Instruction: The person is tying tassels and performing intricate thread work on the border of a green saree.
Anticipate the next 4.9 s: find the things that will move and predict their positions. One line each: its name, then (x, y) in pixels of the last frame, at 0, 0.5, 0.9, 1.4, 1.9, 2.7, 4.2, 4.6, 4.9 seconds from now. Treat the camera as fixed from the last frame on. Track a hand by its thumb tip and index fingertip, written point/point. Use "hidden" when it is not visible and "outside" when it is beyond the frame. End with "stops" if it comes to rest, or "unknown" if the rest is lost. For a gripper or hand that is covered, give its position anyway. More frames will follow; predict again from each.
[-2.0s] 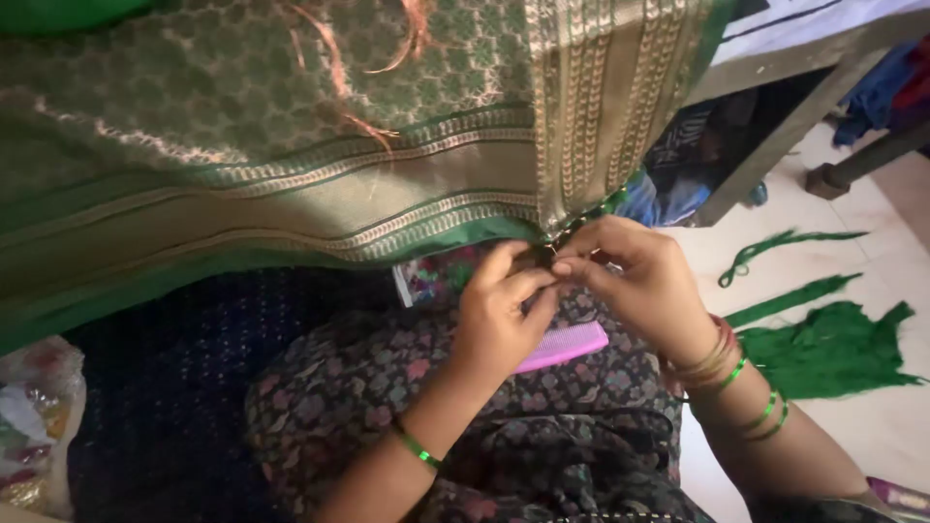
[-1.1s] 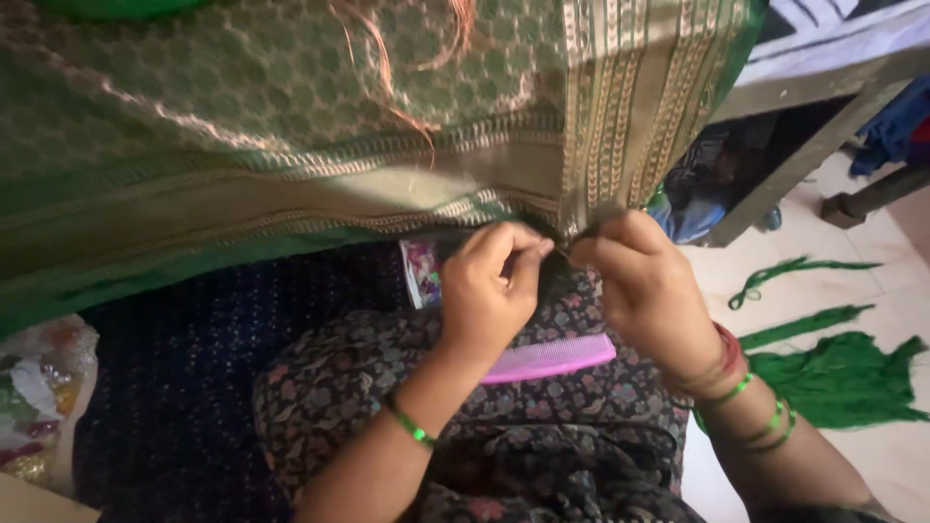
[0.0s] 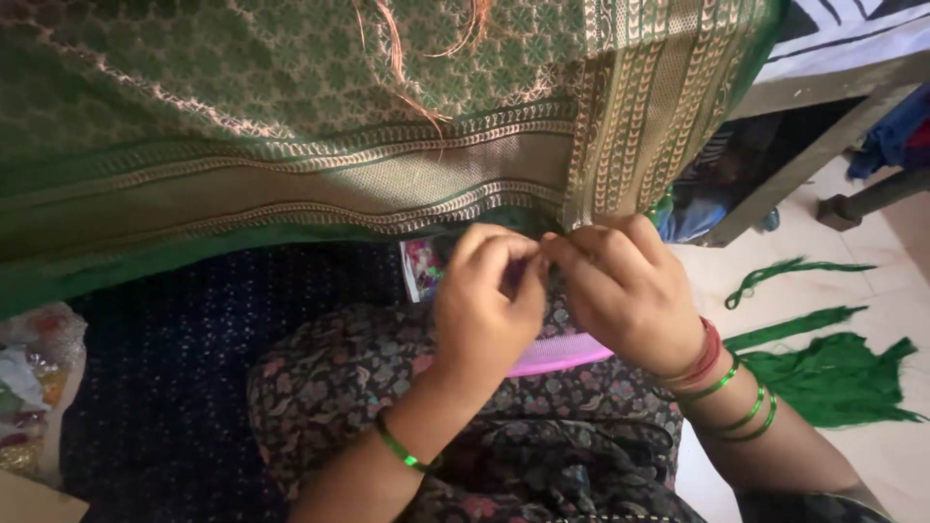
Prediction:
black-handled scissors: hidden hidden hidden hidden (599, 448) (673, 326) (665, 230) (657, 231) (656, 332)
green saree with gold border: (407, 128) (437, 115) (428, 118) (434, 110) (455, 117) (394, 115) (389, 118) (386, 113) (384, 129)
green silk thread bundle: hidden hidden (561, 275) (577, 244) (570, 223) (550, 218) (543, 258) (545, 259) (522, 297)
left hand: (544, 255)/(531, 252) (583, 278)/(577, 269) (540, 238)/(538, 242) (571, 268)/(569, 257) (565, 235)/(560, 220) (539, 228)/(535, 230) (545, 227)/(560, 228) (549, 228)/(560, 229) (512, 292)/(527, 300)
right hand: (572, 267)/(549, 240) (605, 279)/(598, 264) (605, 257)/(613, 254) (587, 295)/(573, 283) (677, 502)/(642, 453) (703, 385)/(710, 381) (711, 307)/(738, 257) (704, 289)/(729, 267) (730, 376)/(719, 348)

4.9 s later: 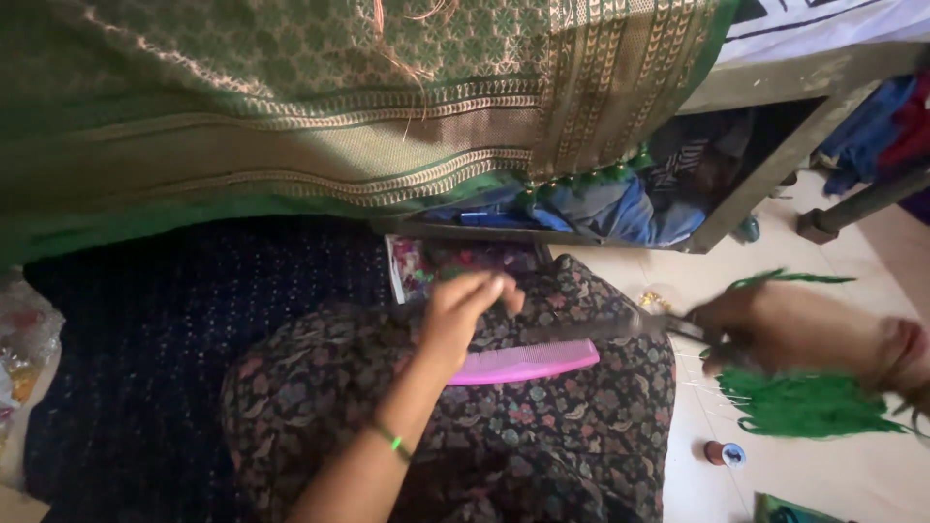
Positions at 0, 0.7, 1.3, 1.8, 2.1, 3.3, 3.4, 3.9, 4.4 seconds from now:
black-handled scissors: (639, 325) (615, 421) stops
green saree with gold border: (381, 94) (381, 94) (381, 94) (381, 94) (381, 94) (411, 107) (418, 104) (409, 97) (401, 91)
green silk thread bundle: (509, 289) (458, 370) (598, 222) (622, 268) (570, 252) (589, 276) (592, 282) hidden hidden
left hand: (498, 283)/(514, 291) (438, 407)/(453, 416) (488, 284)/(490, 272) (512, 241)/(509, 221) (580, 306)/(569, 284) (530, 206)/(551, 217) (534, 220)/(547, 226) (541, 246)/(545, 232) (536, 227)/(559, 253)
right hand: (710, 371)/(701, 343) (498, 317)/(491, 312) (602, 202)/(595, 197) (637, 253)/(647, 230) (596, 267)/(601, 259) (600, 260)/(598, 252) (588, 253)/(590, 248) (583, 250)/(577, 230) (560, 245)/(559, 236)

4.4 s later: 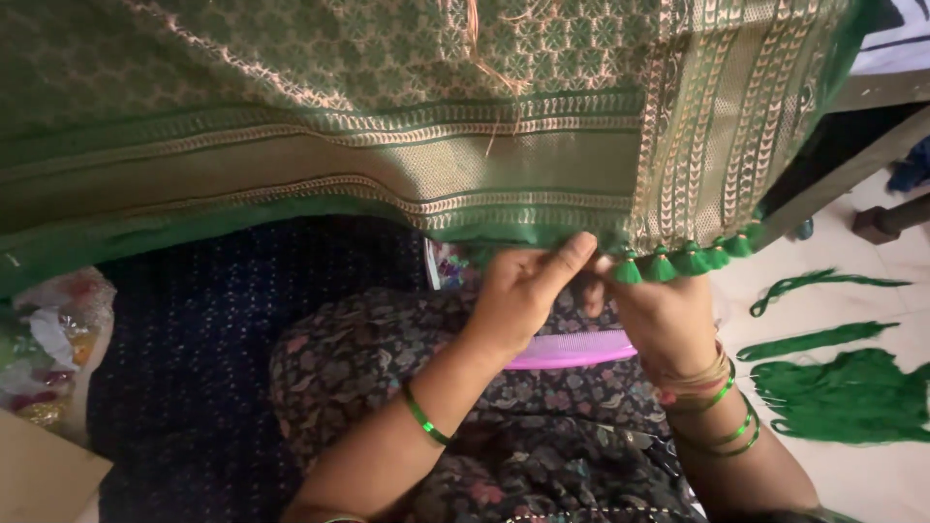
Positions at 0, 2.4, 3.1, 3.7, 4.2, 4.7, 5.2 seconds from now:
pink plastic comb: (570, 350) (570, 350) (570, 350) (570, 350) (591, 343) (687, 289) (684, 281)
green saree with gold border: (458, 113) (487, 117) (459, 102) (476, 144) (473, 133) (452, 124) (451, 123)
green silk thread bundle: hidden (742, 315) (585, 246) (602, 277) (577, 260) hidden hidden
left hand: (582, 246)/(604, 272) (597, 262)/(612, 248) (574, 255)/(580, 246) (586, 237)/(594, 228) (592, 223)/(590, 240) stops
right hand: (604, 263)/(604, 254) outside (616, 203)/(582, 211) (616, 291)/(628, 275) (600, 361)/(573, 337) (669, 295)/(631, 278) (674, 287)/(645, 265)

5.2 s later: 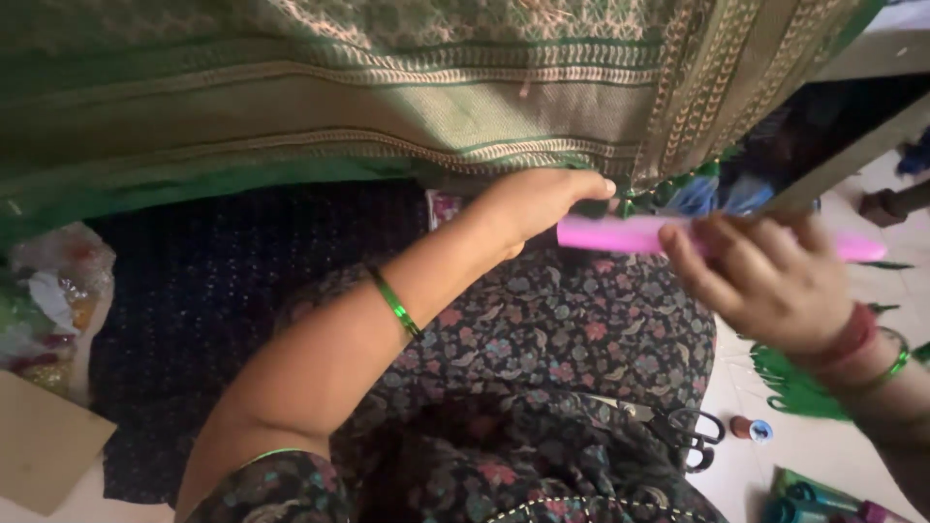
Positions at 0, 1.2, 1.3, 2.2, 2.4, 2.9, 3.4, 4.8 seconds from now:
pink plastic comb: (715, 238) (573, 367) stops
green saree with gold border: (472, 61) (485, 62) (488, 63) (488, 75) (491, 71) (467, 73) (456, 45) (447, 52)
green silk thread bundle: hidden (611, 241) (616, 239) (646, 261) (620, 278) (583, 255) (557, 216) (583, 261)
left hand: (605, 186)/(612, 203) (618, 218)/(612, 226) (627, 211)/(610, 241) (593, 240)/(620, 223) (606, 234)/(636, 214) (589, 227)/(609, 231) (578, 203)/(568, 191) (612, 206)/(600, 228)
right hand: (695, 252)/(669, 225) (623, 237)/(602, 250) (624, 242)/(597, 253) (686, 288)/(650, 311) (620, 304)/(606, 335) (571, 314)/(558, 307) (607, 203)/(589, 198) outside

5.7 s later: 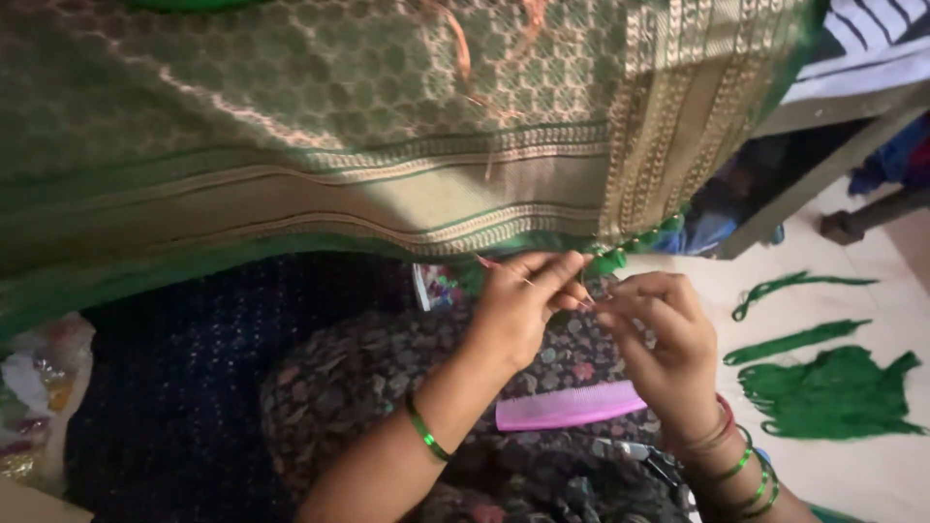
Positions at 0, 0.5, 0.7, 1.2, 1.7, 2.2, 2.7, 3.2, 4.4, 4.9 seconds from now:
green saree with gold border: (443, 138) (458, 144) (460, 146) (459, 148) (465, 145) (437, 135) (426, 132) (441, 125) (444, 131) (437, 143)
copper thread with needle: (581, 298) (587, 313) (575, 313) (587, 323) (588, 270) (571, 268) (542, 246) hidden hidden hidden
left hand: (570, 258)/(587, 261) (570, 262)/(585, 267) (583, 274)/(593, 278) (573, 270)/(585, 277) (581, 272)/(581, 278) (571, 277)/(560, 275) (544, 255)/(543, 244) (566, 267)/(570, 266) (565, 266)/(568, 261) (552, 270)/(542, 263)
right hand: (608, 318)/(610, 306) (815, 305)/(802, 315) (594, 338)/(591, 321) (633, 349)/(654, 332) (653, 339)/(658, 296) (595, 269)/(579, 263) (543, 238)/(523, 232) (582, 257)/(580, 240) (572, 271)/(576, 254) (567, 258)/(528, 250)

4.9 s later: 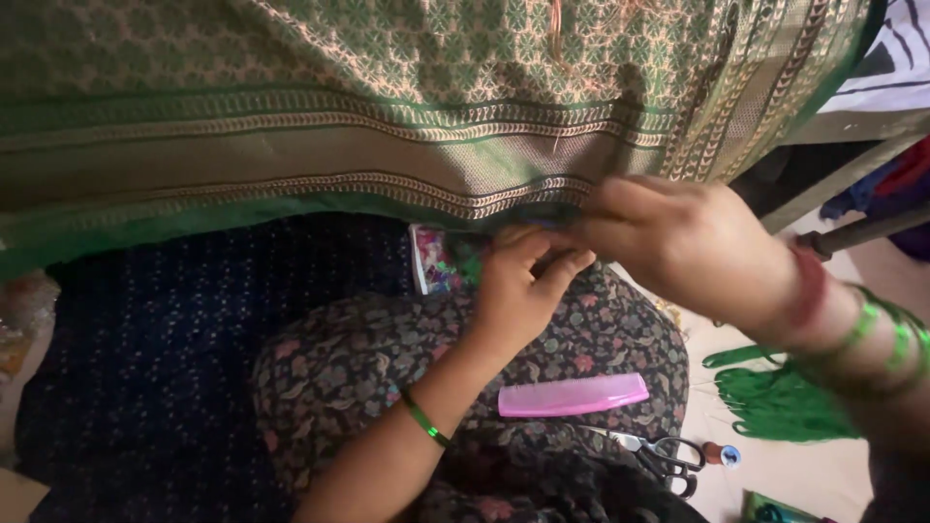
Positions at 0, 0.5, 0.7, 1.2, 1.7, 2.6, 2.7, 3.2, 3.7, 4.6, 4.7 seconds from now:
green silk thread bundle: hidden hidden hidden (589, 243) (596, 271) (582, 263) (580, 264) (582, 268) (580, 265) (598, 268) (601, 268)
copper thread with needle: hidden hidden (607, 240) (601, 244) (594, 245) (584, 242) (581, 244) (585, 243) (575, 247) (589, 241) (592, 244)
left hand: (585, 257)/(575, 249) (605, 249)/(602, 247) (597, 251)/(590, 242) (607, 260)/(591, 249) (592, 252)/(583, 243) (550, 218)/(562, 236) (555, 223)/(565, 237) (568, 239)/(571, 249) (546, 289)/(543, 285) (586, 256)/(583, 254) (592, 261)/(585, 256)
right hand: (615, 243)/(577, 232) (626, 230)/(630, 221) (628, 238)/(623, 238) (615, 242)/(609, 242) (611, 248)/(610, 246) (603, 251)/(607, 248) (603, 250)/(607, 249) (602, 251)/(604, 248) (602, 249)/(607, 246) stops

